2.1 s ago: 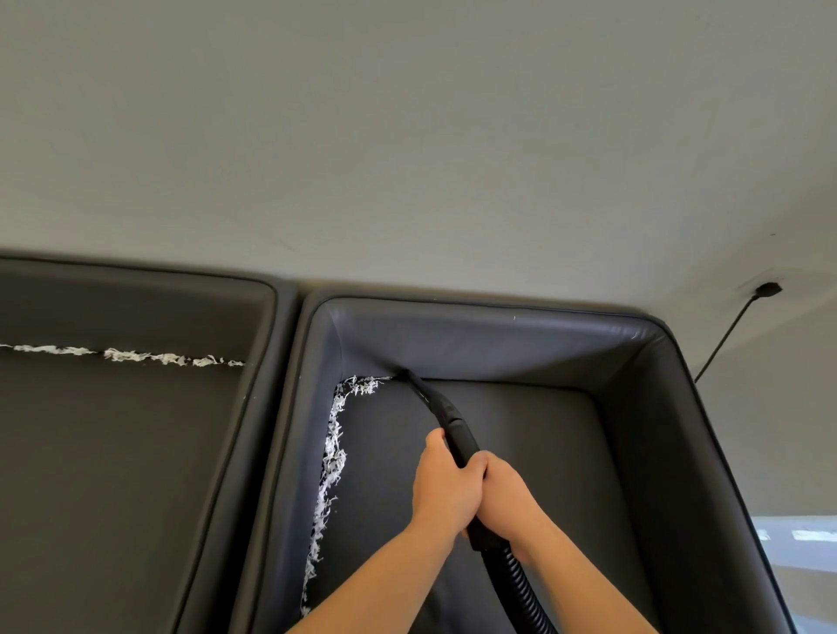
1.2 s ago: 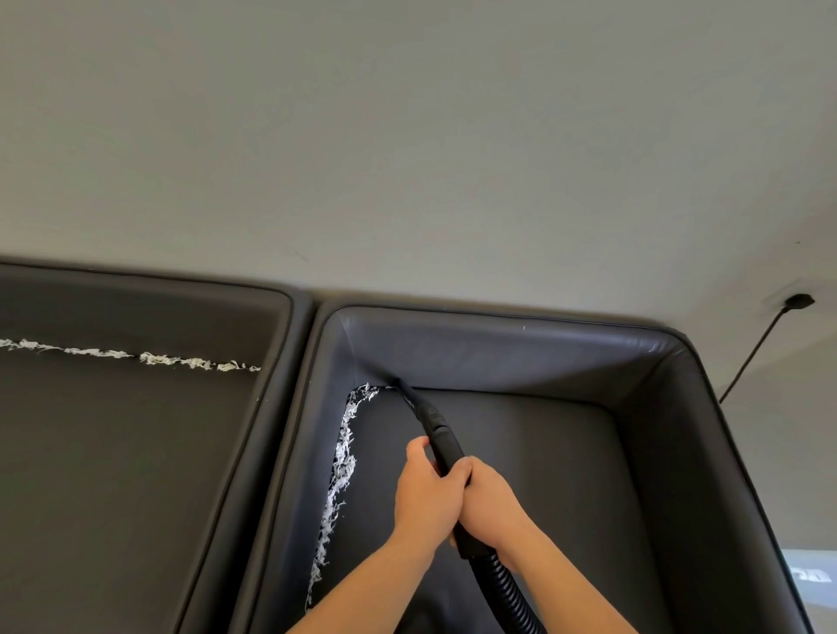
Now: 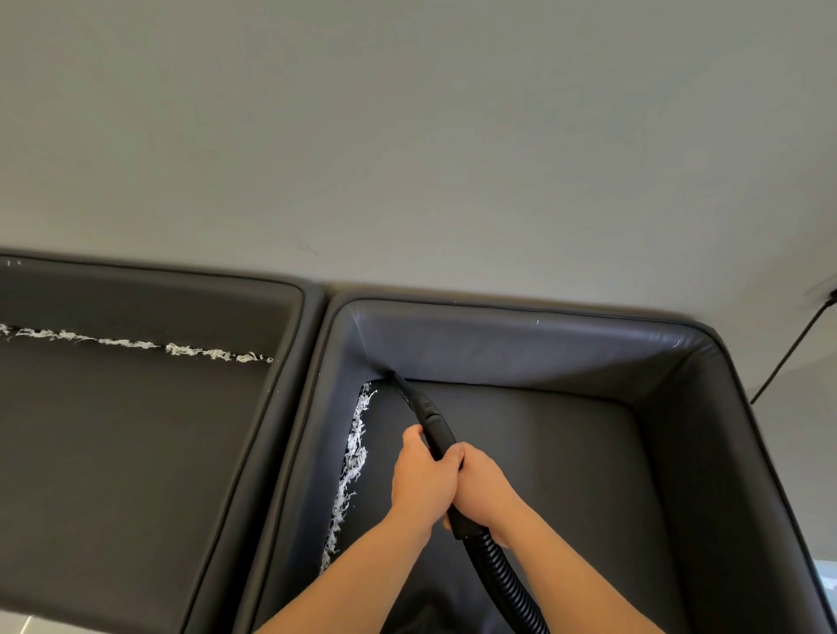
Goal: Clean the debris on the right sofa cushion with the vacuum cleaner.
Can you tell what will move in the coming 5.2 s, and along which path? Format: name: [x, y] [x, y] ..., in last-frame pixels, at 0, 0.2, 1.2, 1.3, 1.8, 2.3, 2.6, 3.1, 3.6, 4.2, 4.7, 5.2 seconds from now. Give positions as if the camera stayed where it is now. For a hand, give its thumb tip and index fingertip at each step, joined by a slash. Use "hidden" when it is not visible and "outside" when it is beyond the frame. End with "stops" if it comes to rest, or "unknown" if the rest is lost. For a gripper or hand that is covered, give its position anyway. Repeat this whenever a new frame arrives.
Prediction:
black vacuum hose handle with crevice nozzle: [439, 437] [442, 437] [427, 465] [424, 468] [431, 479] [428, 505] [430, 512] [416, 551] [402, 615] outside outside outside
left hand: [458, 444]/[430, 427] [459, 445]/[432, 428] [446, 468]/[418, 458] [444, 471]/[417, 462] [458, 487]/[402, 449] [456, 510]/[396, 470] [454, 515]/[397, 474] [447, 563]/[385, 511] [431, 631]/[370, 564] outside/[347, 630] outside outside/[461, 626]
right hand: [435, 474]/[438, 465] [438, 474]/[440, 466] [430, 499]/[425, 492] [428, 504]/[422, 493] [443, 522]/[451, 507] [440, 558]/[440, 529] [441, 567]/[441, 532] [428, 610]/[431, 580] outside outside outside outside

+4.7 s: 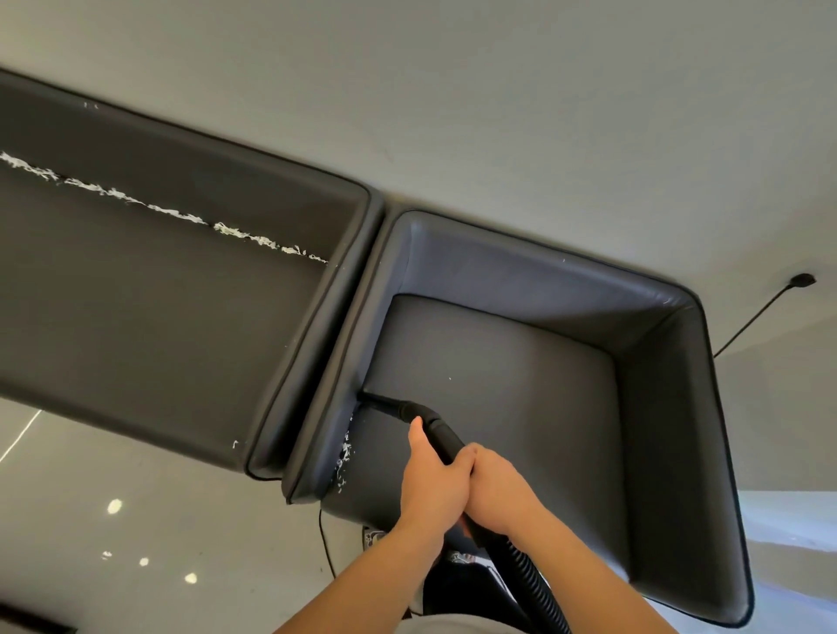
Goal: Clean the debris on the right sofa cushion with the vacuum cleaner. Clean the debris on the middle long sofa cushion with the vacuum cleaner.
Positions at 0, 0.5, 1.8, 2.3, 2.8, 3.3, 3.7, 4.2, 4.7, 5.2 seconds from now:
black vacuum hose handle with crevice nozzle: [445, 441] [528, 442] [498, 541] [480, 596] outside [58, 619] [85, 413] [29, 308] outside outside
left hand: [467, 441]/[412, 409] [557, 461]/[511, 413] [527, 546]/[468, 503] [507, 603]/[444, 552] outside outside/[68, 622] [86, 450]/[104, 424] [24, 333]/[74, 282] outside outside
right hand: [454, 487]/[454, 474] [536, 487]/[540, 485] [522, 601]/[509, 569] outside outside outside [46, 485]/[80, 492] outside outside outside

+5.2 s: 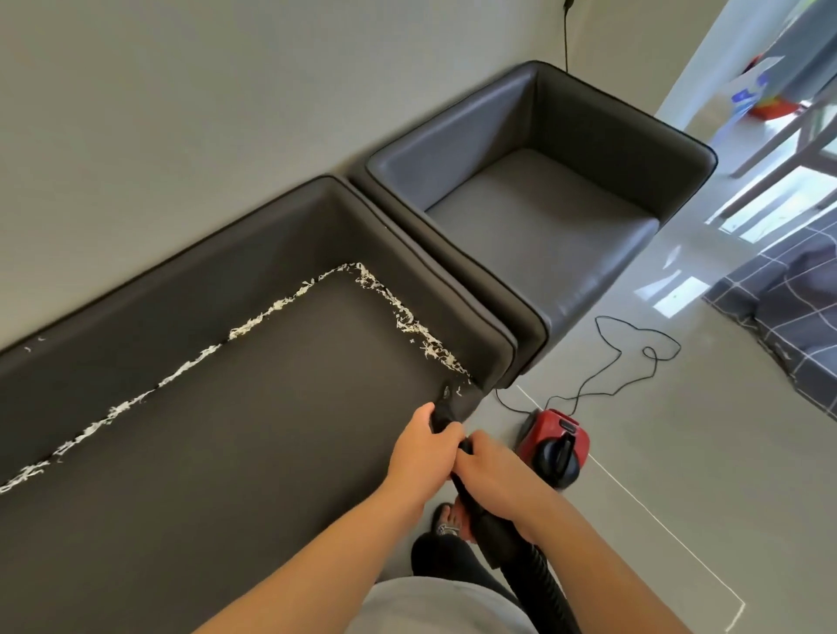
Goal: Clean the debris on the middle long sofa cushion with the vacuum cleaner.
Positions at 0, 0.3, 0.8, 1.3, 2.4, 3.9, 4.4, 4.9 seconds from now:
black vacuum hose handle with crevice nozzle: [445, 421] [473, 427] [496, 410] [507, 404] [481, 387] [403, 343] [399, 331] [372, 325]
left hand: [456, 430]/[437, 401] [485, 431]/[465, 406] [506, 418]/[495, 401] [517, 416]/[512, 404] [486, 394]/[459, 372] [412, 349]/[394, 334] [407, 338]/[398, 324] [379, 332]/[369, 320]
right hand: [451, 454]/[454, 463] [481, 459]/[486, 468] [508, 441]/[510, 451] [519, 435]/[521, 444] [489, 415]/[492, 425] [404, 360]/[409, 368] [398, 346]/[403, 356] [366, 343]/[375, 350]

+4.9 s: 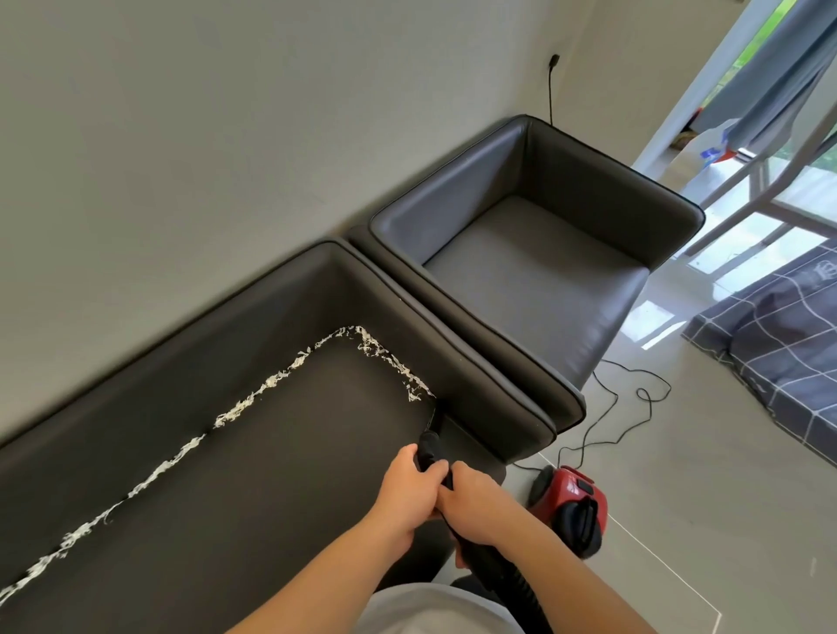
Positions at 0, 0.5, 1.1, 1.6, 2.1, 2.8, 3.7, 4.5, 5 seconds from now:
black vacuum hose handle with crevice nozzle: [430, 451] [423, 445] [444, 445] [435, 432] [429, 414] [420, 395] [418, 414] [411, 384] [413, 358]
left hand: [441, 461]/[417, 437] [436, 448]/[408, 423] [454, 452]/[426, 427] [445, 440]/[415, 417] [440, 417]/[410, 400] [431, 399]/[400, 386] [428, 419]/[402, 405] [419, 381]/[389, 369] [428, 359]/[391, 351]
right hand: [431, 482]/[441, 487] [429, 473]/[433, 481] [448, 474]/[455, 480] [439, 464]/[446, 466] [437, 441]/[440, 442] [428, 424]/[431, 422] [421, 446]/[429, 442] [412, 425]/[424, 413] [426, 391]/[427, 378]

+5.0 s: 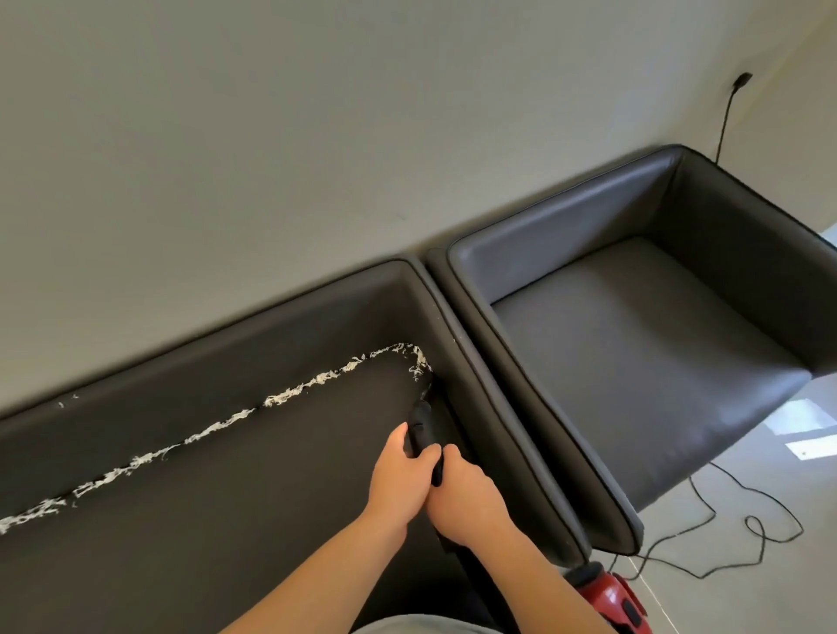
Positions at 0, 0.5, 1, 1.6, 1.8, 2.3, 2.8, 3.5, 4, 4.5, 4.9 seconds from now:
black vacuum hose handle with crevice nozzle: [422, 433] [430, 417] [421, 401] [428, 385] [426, 384] [419, 380] [415, 380] [409, 386] [399, 396] [405, 396] [388, 398]
left hand: [435, 441]/[405, 414] [448, 423]/[416, 403] [434, 405]/[402, 391] [438, 396]/[413, 378] [436, 394]/[409, 376] [433, 390]/[406, 373] [428, 386]/[400, 373] [423, 387]/[389, 373] [413, 399]/[381, 386] [419, 396]/[385, 381] [401, 401]/[368, 387]
right hand: [423, 478]/[432, 459] [439, 459]/[446, 454] [429, 440]/[434, 422] [435, 421]/[444, 407] [433, 419]/[441, 405] [427, 414]/[433, 399] [420, 409]/[426, 400] [418, 415]/[422, 408] [408, 425]/[413, 418] [412, 426]/[418, 411] [397, 429]/[403, 418]

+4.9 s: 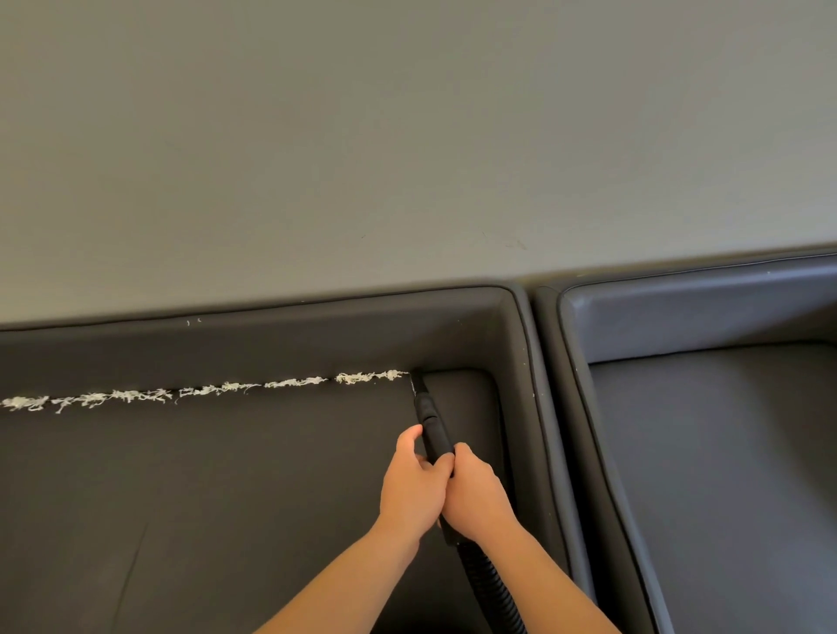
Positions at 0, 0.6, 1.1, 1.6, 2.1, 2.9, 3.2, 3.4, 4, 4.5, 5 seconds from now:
black vacuum hose handle with crevice nozzle: [435, 439] [377, 455] [296, 474] [336, 437] [374, 360] [367, 332] [365, 336] [360, 337] [345, 345] [333, 346] [321, 345]
left hand: [447, 450]/[420, 419] [379, 467]/[363, 432] [290, 488]/[284, 447] [337, 449]/[327, 414] [360, 358]/[366, 350] [370, 365]/[366, 340] [368, 366]/[366, 341] [363, 384]/[358, 353] [349, 391]/[346, 363] [332, 384]/[333, 361] [317, 383]/[321, 361]
right hand: [433, 475]/[443, 467] [368, 493]/[383, 480] [285, 511]/[309, 494] [324, 471]/[341, 459] [359, 377]/[362, 391] [350, 334]/[364, 356] [345, 336]/[359, 357] [344, 347]/[357, 367] [328, 353]/[344, 373] [318, 354]/[330, 370] [309, 351]/[320, 365]

